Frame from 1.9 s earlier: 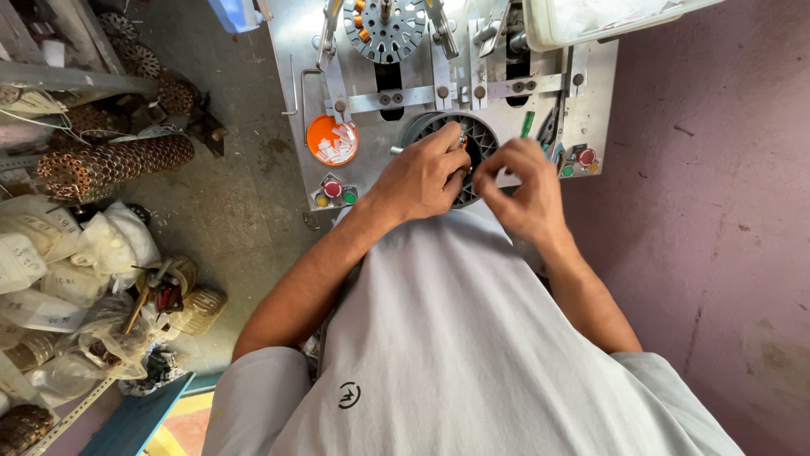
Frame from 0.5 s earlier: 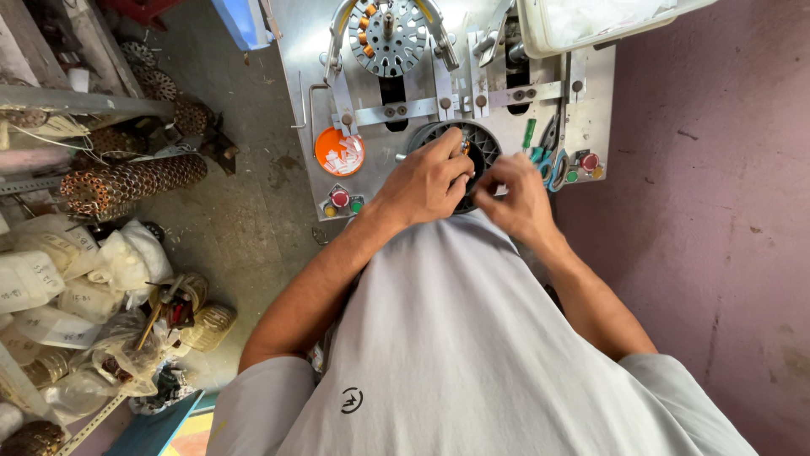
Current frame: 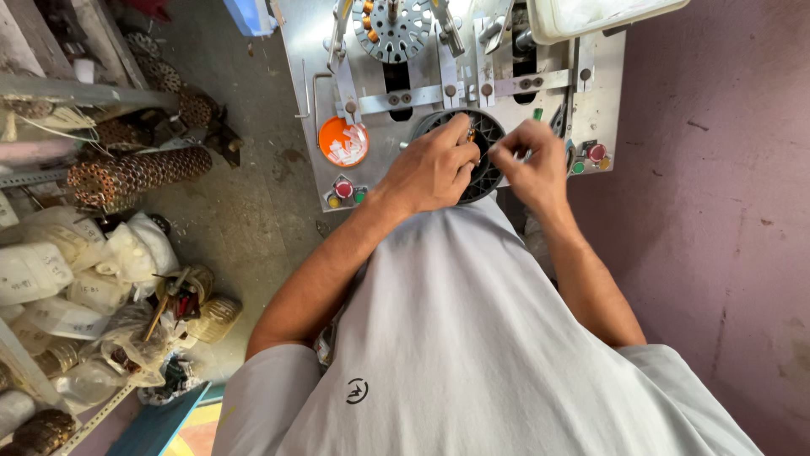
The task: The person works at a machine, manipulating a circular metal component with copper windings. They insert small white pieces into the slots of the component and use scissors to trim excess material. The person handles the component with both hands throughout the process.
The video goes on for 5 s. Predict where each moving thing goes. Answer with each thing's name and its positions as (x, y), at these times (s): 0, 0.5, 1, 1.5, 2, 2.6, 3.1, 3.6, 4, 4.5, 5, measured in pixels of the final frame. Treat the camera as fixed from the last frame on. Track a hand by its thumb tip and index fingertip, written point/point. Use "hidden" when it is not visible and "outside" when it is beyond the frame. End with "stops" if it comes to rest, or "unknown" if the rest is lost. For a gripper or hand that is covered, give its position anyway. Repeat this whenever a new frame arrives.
copper-wound stator on metal shaft: (470, 142) (463, 171) (487, 143) (469, 119) (463, 153) (460, 157) (460, 155) (467, 159) stops
left hand: (468, 165)/(469, 162) (476, 137)/(484, 124) (483, 139)/(484, 128) (495, 168)/(492, 166) (455, 132)/(445, 131) (412, 144)/(403, 146) (443, 174)/(437, 151) (385, 208)/(387, 206) (404, 158)/(417, 162) (434, 171)/(447, 175) (441, 160)/(443, 165)
right hand: (495, 159)/(501, 158) (513, 168)/(520, 167) (507, 140)/(508, 131) (497, 167)/(505, 137) (472, 155)/(482, 154) (479, 156)/(485, 156) (442, 189)/(505, 133) (446, 196)/(469, 154) (431, 208)/(420, 204) (444, 204)/(444, 202) (492, 176)/(498, 177)

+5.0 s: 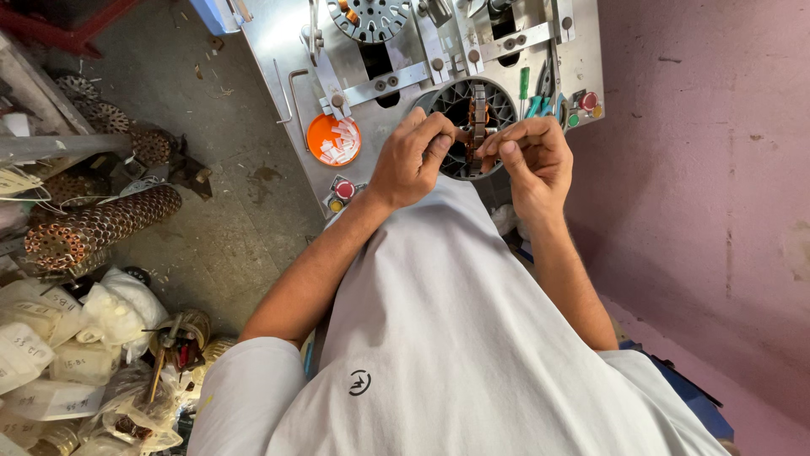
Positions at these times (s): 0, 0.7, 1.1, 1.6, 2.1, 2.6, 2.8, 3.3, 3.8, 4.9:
copper-wound stator on metal shaft: (478, 129) (480, 125) (480, 125) (482, 105) (484, 111) (480, 111) (477, 111) (475, 116) stops
left hand: (447, 136)/(449, 140) (398, 117)/(403, 129) (426, 144)/(422, 143) (500, 132)/(510, 123) (482, 133)/(493, 125) (487, 127)/(486, 122) (486, 129)/(483, 127) (482, 138)/(482, 131) stops
right hand: (504, 140)/(510, 140) (502, 128)/(508, 127) (519, 133)/(531, 133) (556, 108)/(567, 99) (551, 118)/(562, 102) (552, 87)/(570, 74) (541, 129)/(545, 122) (501, 134)/(500, 119) (503, 158)/(504, 148) (502, 163)/(503, 156)

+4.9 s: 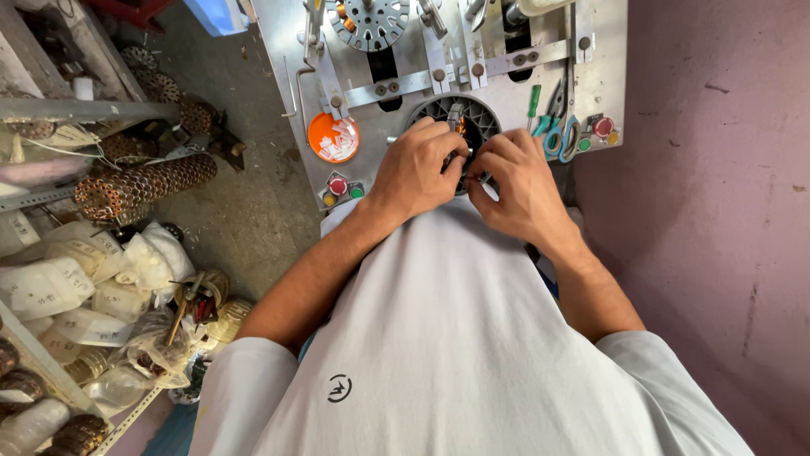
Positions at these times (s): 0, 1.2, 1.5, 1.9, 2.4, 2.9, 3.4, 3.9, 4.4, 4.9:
copper-wound stator on metal shaft: (456, 136) (458, 140) (459, 138) (460, 142) (458, 136) (459, 137) (456, 133) (461, 135) (454, 168) (456, 171)
left hand: (457, 157)/(458, 153) (460, 164)/(460, 160) (461, 166)/(462, 161) (462, 168)/(462, 165) (460, 163)/(464, 161) (464, 162)/(465, 158) (461, 159)/(463, 153) (464, 160)/(467, 159) (495, 139)/(519, 128) (507, 114)/(519, 102)
right hand: (473, 183)/(474, 176) (481, 161)/(484, 156) (488, 142)/(496, 139) (479, 170)/(483, 164) (619, 128)/(614, 138) (491, 151)/(498, 149) (479, 166)/(484, 159) (477, 171)/(482, 163) (496, 178)/(499, 169) (486, 174)/(485, 168)

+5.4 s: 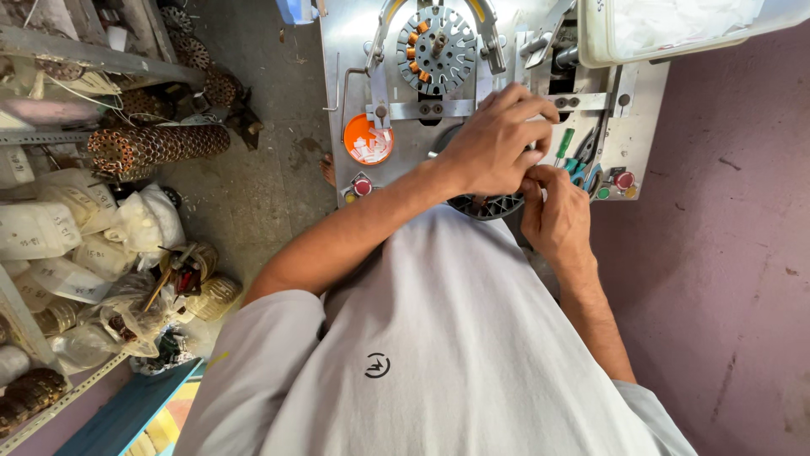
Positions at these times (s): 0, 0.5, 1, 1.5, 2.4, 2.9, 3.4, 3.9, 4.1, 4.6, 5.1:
copper-wound stator on metal shaft: (482, 200) (489, 178) (499, 170) (499, 170) (528, 169) (512, 179) (514, 181) (510, 183) stops
blue-handled scissors: (594, 165) (594, 165) (594, 165) (594, 165) (594, 165) (604, 164) (567, 277) (538, 268) (538, 266) (543, 265) (546, 260)
left hand: (531, 154)/(534, 151) (496, 150)/(500, 151) (474, 159)/(468, 163) (472, 175)/(477, 159) (470, 134)/(463, 118) (523, 163)/(526, 162) (543, 168)/(532, 166) (544, 171)/(534, 164) (544, 170)/(534, 163) (548, 164)/(537, 160) (545, 164)/(538, 158)
right hand: (527, 179)/(534, 173) (501, 181)/(510, 175) (507, 178)/(516, 178) (640, 181)/(646, 171) (655, 180)/(667, 172) (593, 183)/(608, 179) (567, 307)/(541, 293) (534, 293)/(522, 286) (533, 291)/(523, 283) (539, 292)/(526, 283) (538, 284)/(526, 277)

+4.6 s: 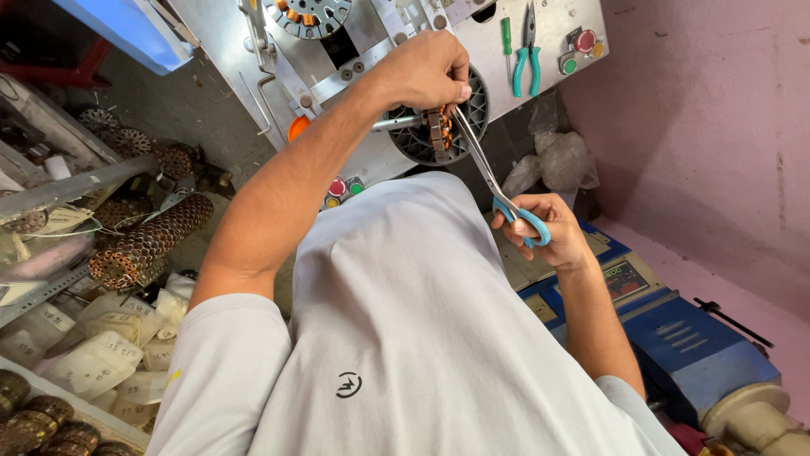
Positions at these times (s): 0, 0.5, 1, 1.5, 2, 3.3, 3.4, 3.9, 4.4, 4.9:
copper-wound stator on metal shaft: (438, 127) (439, 127) (439, 126) (402, 117) stops
blue-handled scissors: (501, 199) (499, 193) (498, 190) (540, 71) (411, 38) stops
thin piece of copper wire: hidden hidden hidden (427, 118) (351, 183) (344, 207) (341, 205) (330, 181) (335, 190) (319, 201)
left hand: (466, 92)/(454, 92) (465, 92)/(457, 89) (468, 87)/(459, 86) (416, 111)/(426, 116) (339, 183)/(353, 177) (336, 215)/(358, 203) (339, 214)/(354, 204) (325, 183)/(327, 181) (335, 196)/(330, 191) (316, 214)/(311, 214)
right hand: (513, 224)/(500, 219) (508, 218)/(497, 214) (506, 218)/(498, 213) (524, 92)/(547, 89) (495, 65)/(500, 59) (350, 200)/(337, 197) (348, 197)/(334, 198) (325, 189)/(322, 146) (342, 182)/(335, 183) (329, 193)/(323, 191)

